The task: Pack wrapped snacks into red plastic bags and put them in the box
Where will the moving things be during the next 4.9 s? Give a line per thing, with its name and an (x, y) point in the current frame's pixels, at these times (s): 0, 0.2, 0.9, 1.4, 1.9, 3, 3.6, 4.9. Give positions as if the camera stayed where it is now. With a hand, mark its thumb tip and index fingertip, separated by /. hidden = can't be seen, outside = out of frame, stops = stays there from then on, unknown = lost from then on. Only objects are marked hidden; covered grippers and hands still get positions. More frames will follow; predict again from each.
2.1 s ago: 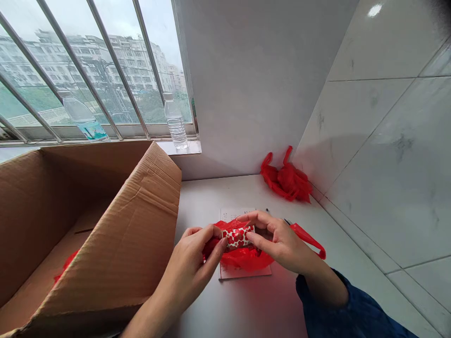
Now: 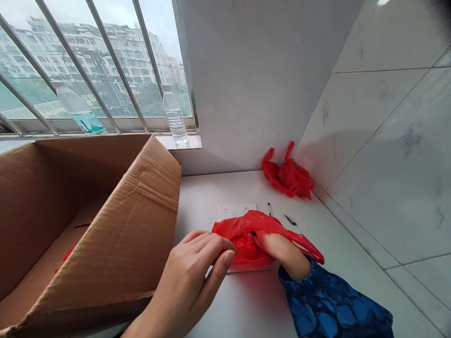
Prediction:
black wrapped snack: hidden hidden (243, 236) (241, 241) (257, 231) hidden hidden hidden
red plastic bag of snacks: (247, 240) (248, 240) (250, 244) (250, 244) (250, 241) (258, 230) (263, 230) (247, 252)
left hand: (228, 252)/(235, 263) (227, 252)/(232, 263) (228, 244)/(226, 255) (232, 247)/(227, 258) (221, 244)/(236, 237) (224, 200)/(222, 186) (258, 213)/(250, 185) (240, 206)/(242, 198)
right hand: (250, 229)/(240, 235) (249, 222)/(243, 227) (248, 231)/(236, 232) (244, 230)/(243, 240) (266, 228)/(252, 226) (298, 174)/(292, 167) (263, 183)/(248, 186) (258, 213)/(267, 216)

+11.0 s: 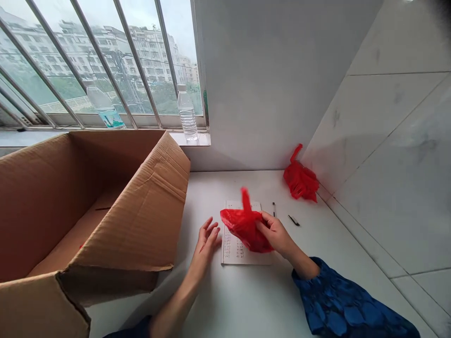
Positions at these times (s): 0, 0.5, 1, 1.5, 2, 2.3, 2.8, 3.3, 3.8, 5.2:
red plastic bag of snacks: (247, 228) (243, 235) (243, 244) (241, 239) (240, 241) (240, 224) (238, 225) (237, 219) (241, 220) (238, 226)
left hand: (215, 227)/(213, 217) (229, 238)/(221, 221) (234, 234)/(234, 226) (231, 238)/(231, 218) (235, 250)/(234, 226) (232, 235)/(229, 209) (238, 225)/(232, 207) (237, 222)/(238, 207) (232, 221)/(233, 208) (232, 222)/(235, 212)
right hand: (253, 221)/(249, 225) (255, 222)/(251, 218) (250, 244)/(249, 222) (262, 242)/(255, 230) (252, 250)/(247, 228) (255, 234)/(249, 213) (243, 225)/(242, 212) (243, 221)/(239, 208) (250, 225)/(253, 226) (245, 228)/(244, 210)

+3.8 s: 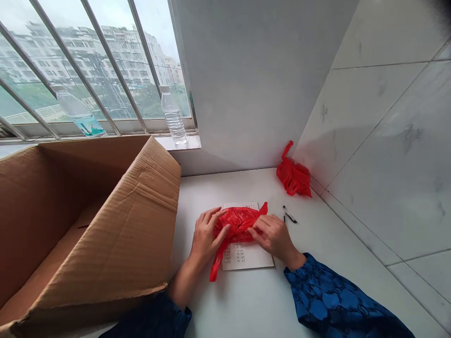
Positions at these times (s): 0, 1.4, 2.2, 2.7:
right hand: (247, 230)/(251, 230) (243, 233)/(240, 214) (239, 228)/(236, 211) (239, 228)/(236, 212)

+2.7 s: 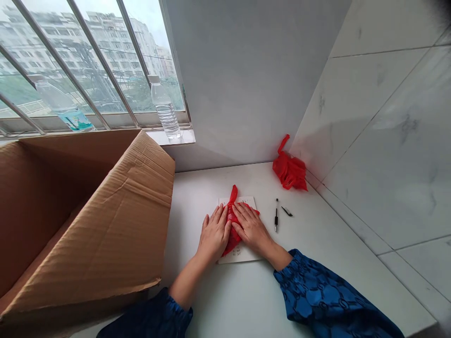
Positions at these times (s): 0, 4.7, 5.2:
right hand: (235, 223)/(231, 207) (228, 269)/(244, 276) (286, 180)/(286, 179)

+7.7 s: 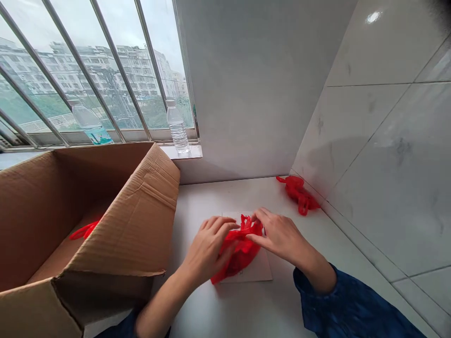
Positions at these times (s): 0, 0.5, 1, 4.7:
red plastic bag of snacks: (236, 253) (240, 241) (233, 252) (245, 250)
left hand: (236, 240)/(240, 229) (209, 219)/(213, 219) (214, 239)/(215, 252) (223, 277)/(224, 289)
right hand: (249, 235)/(254, 225) (277, 215)/(278, 215) (243, 235)/(249, 246) unknown

